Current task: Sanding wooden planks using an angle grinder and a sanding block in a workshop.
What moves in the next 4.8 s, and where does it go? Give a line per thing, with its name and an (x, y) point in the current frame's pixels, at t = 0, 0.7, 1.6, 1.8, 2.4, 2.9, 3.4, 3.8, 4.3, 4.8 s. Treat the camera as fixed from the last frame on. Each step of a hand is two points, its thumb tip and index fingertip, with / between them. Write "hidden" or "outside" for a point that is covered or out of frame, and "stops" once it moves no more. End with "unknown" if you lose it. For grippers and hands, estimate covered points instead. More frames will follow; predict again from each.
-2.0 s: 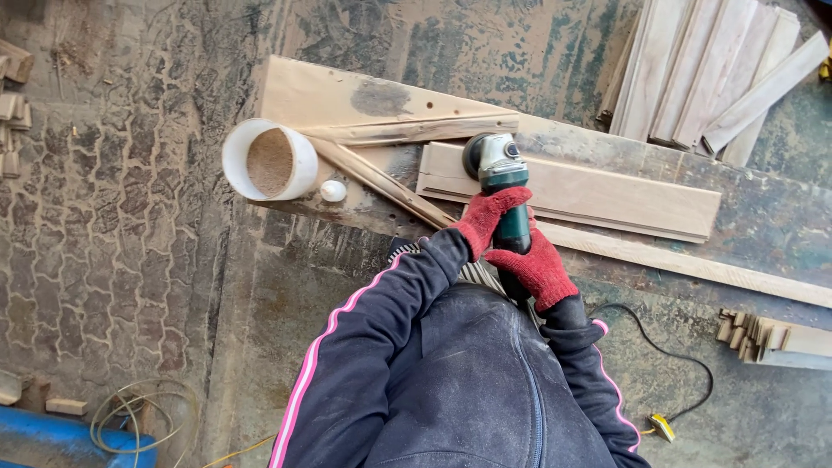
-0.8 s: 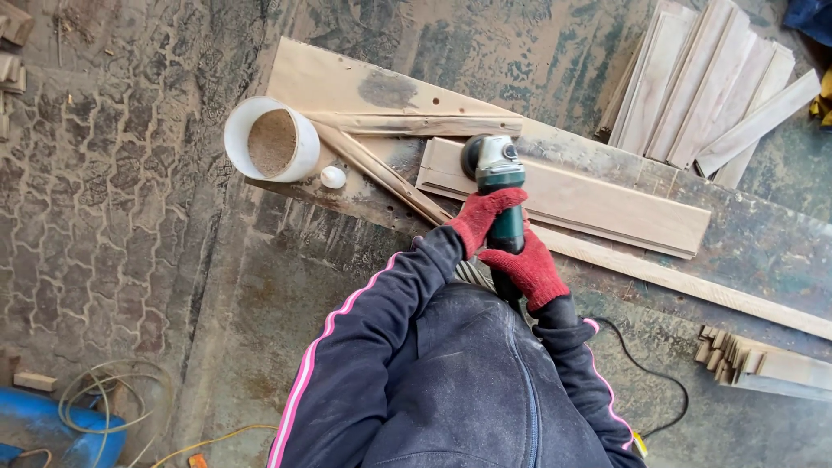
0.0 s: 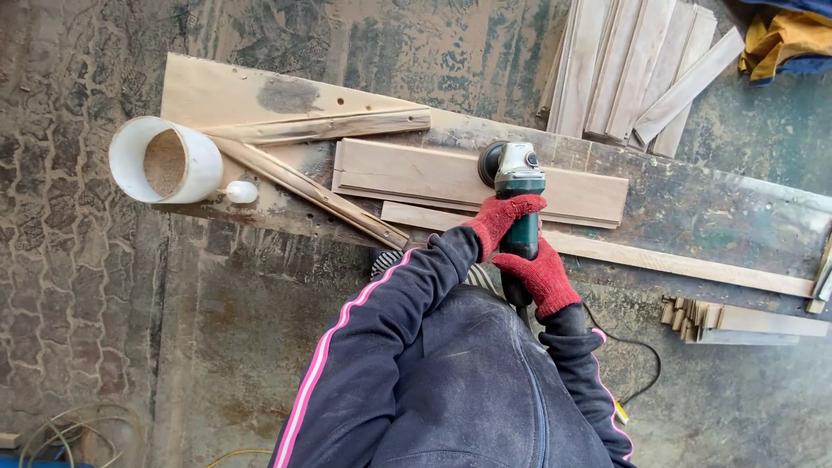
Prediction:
green and silver angle grinder: (519, 190) (413, 203) (484, 219) (448, 218) (425, 210) (510, 219) (422, 200) (374, 191) (391, 194) (398, 178)
left hand: (539, 202)/(530, 203) (440, 208)/(433, 208) (515, 233)/(502, 232) (484, 227)/(471, 226) (457, 212)/(448, 211) (531, 234)/(521, 232) (450, 204)/(443, 204) (398, 191)/(396, 193) (414, 199)/(416, 204) (422, 179)/(421, 183)
right hand: (488, 259)/(514, 251) (412, 278)/(440, 253) (460, 292)/(487, 274) (439, 293)/(465, 269) (426, 285)/(454, 257) (484, 290)/(512, 277) (421, 275)/(449, 254) (382, 266)/(412, 239) (400, 267)/(429, 241) (400, 258)/(429, 234)

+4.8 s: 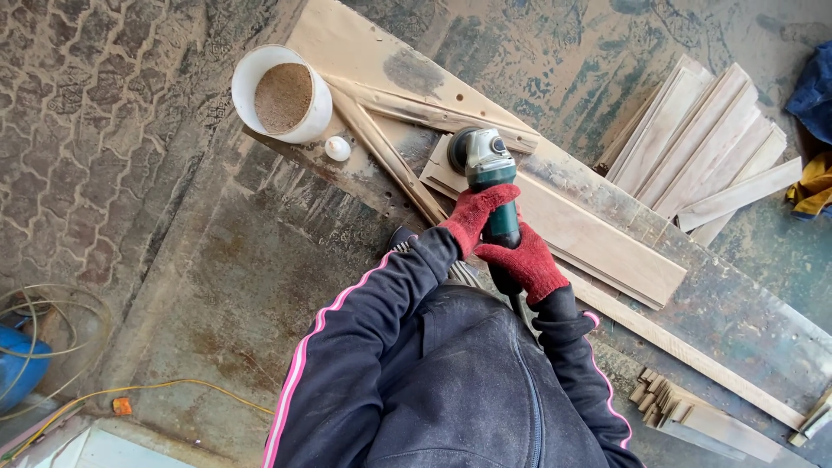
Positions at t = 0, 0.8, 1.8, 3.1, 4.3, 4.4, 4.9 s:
green and silver angle grinder: (491, 178) (547, 206) (520, 195) (534, 196) (571, 233) (543, 224) (576, 249)
left hand: (521, 188)/(508, 190) (569, 225)/(556, 221) (543, 214)/(530, 209) (561, 213)/(547, 212) (596, 258)/(579, 251) (569, 246)/(553, 240) (593, 271)/(578, 261)
right hand: (467, 253)/(494, 240) (503, 269)/(528, 266) (481, 261)/(508, 258) (493, 261)/(517, 257) (522, 293)/(544, 293) (503, 286)/(528, 281) (521, 300)/(544, 302)

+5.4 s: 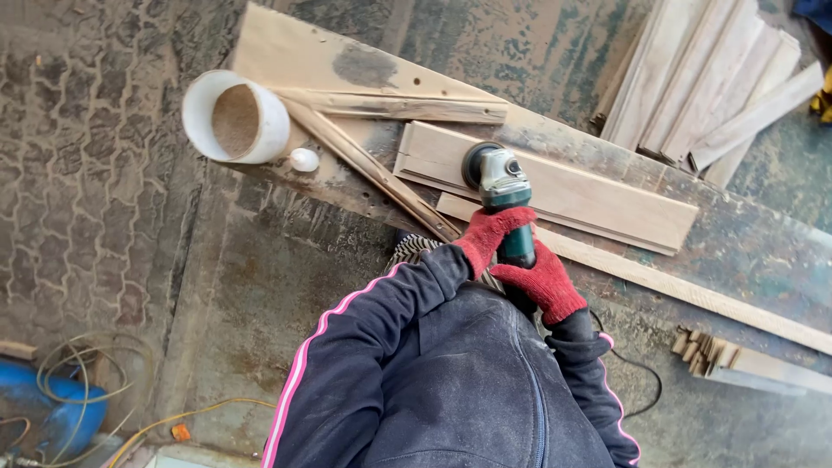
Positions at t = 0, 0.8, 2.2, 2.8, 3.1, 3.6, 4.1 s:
green and silver angle grinder: (506, 199) (539, 187) (455, 169) (586, 217) (539, 211) (441, 187) (649, 250)
left hand: (536, 214)/(522, 210) (572, 207)/(555, 201) (481, 180)/(471, 182) (608, 241)/(590, 233) (559, 231)/(546, 225) (473, 203)/(461, 195) (664, 285)/(657, 273)
right hand: (485, 272)/(510, 258) (510, 259)/(537, 254) (436, 242)/(468, 230) (533, 275)/(555, 277) (497, 275)/(521, 270) (428, 260)/(457, 241) (593, 300)/(600, 295)

